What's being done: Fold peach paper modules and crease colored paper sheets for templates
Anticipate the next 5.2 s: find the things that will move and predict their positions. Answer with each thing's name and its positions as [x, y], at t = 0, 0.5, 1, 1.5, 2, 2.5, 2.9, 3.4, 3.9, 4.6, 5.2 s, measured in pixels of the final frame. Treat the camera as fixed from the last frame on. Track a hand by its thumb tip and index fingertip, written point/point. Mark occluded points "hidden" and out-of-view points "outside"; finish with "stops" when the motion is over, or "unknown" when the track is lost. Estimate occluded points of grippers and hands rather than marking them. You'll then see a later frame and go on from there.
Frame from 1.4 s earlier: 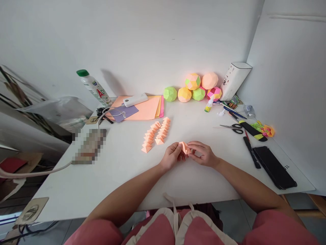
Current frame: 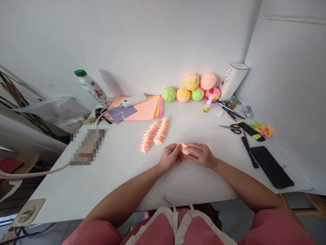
left hand: [183, 143]/[180, 154] [185, 145]/[184, 154] [188, 149]/[187, 152] [186, 151]/[189, 153] [189, 151]/[190, 152] [188, 151]/[190, 151] [188, 153]/[188, 151] [188, 151]/[186, 156] [185, 147]/[179, 154] [186, 147]/[186, 153] [187, 148]/[187, 146]
right hand: [188, 153]/[185, 150] [189, 154]/[183, 153] [190, 153]/[183, 155] [187, 151]/[188, 155] [187, 150]/[189, 153] [186, 150]/[191, 151] [187, 150]/[190, 153] [188, 153]/[189, 154] [192, 148]/[194, 150] [188, 153]/[193, 153] [188, 153]/[187, 156]

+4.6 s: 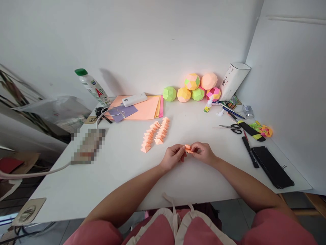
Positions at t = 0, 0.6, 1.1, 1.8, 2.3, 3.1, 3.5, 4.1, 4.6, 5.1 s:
left hand: [187, 146]/[187, 153] [187, 148]/[188, 146] [190, 152]/[193, 148] [187, 156]/[190, 147] [189, 154]/[188, 146] [187, 148]/[189, 151] [188, 149]/[187, 145] [188, 153]/[190, 146] [187, 153]/[188, 145] [188, 156]/[190, 147]
right hand: [189, 152]/[194, 153] [189, 152]/[188, 156] [188, 151]/[190, 152] [190, 156]/[187, 146] [189, 150]/[188, 146] [188, 155]/[187, 156] [188, 151]/[187, 153] [188, 150]/[192, 150] [189, 151]/[191, 145] [189, 156]/[187, 146]

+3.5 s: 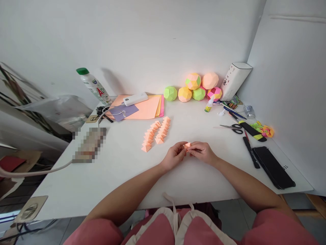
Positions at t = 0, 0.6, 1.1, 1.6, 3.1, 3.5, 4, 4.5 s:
small folded peach paper module: [187, 146] [188, 147] [188, 148] [189, 150] [189, 143] [187, 139] [175, 118] [158, 141]
left hand: [189, 149]/[188, 145] [189, 153]/[191, 146] [188, 152]/[188, 144] [188, 156]/[191, 147] [180, 142]/[183, 145] [204, 183]/[206, 163] [203, 185]/[205, 162] [202, 184]/[204, 161]
right hand: [189, 151]/[188, 152] [189, 150]/[192, 150] [190, 150]/[192, 144] [190, 156]/[187, 146] [192, 143]/[193, 144] [191, 139]/[192, 140] [177, 117]/[179, 118] [161, 141]/[164, 142]

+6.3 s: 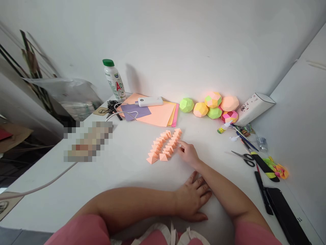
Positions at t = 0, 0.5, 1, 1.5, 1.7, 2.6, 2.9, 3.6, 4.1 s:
bunch of folded peach paper modules: [165, 144] [165, 144] [165, 145] [164, 145] [163, 145] [162, 145] [162, 145] [165, 145] [184, 147]
right hand: [180, 148]/[175, 142] [183, 144]/[179, 136] [173, 143]/[172, 136] [166, 147]/[165, 139] [165, 149]/[164, 141] [161, 158]/[158, 149] [158, 167]/[154, 156] [165, 134]/[164, 130] [182, 143]/[178, 139]

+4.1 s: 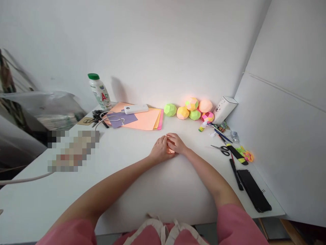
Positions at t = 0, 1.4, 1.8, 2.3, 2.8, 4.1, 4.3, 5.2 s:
bunch of folded peach paper modules: [170, 146] [205, 141] [208, 140] stops
left hand: [174, 154]/[169, 136] [193, 140]/[194, 133] [150, 131]/[145, 122] [150, 129]/[147, 124] [147, 128]/[147, 125] [152, 126]/[151, 125] [147, 124]/[149, 127] [147, 122]/[147, 124]
right hand: [167, 142]/[164, 139] [208, 137]/[206, 139] [191, 142]/[196, 149] [183, 139]/[187, 146] [183, 140]/[185, 145] [163, 128]/[159, 123] [164, 127]/[161, 120] [159, 128]/[158, 122]

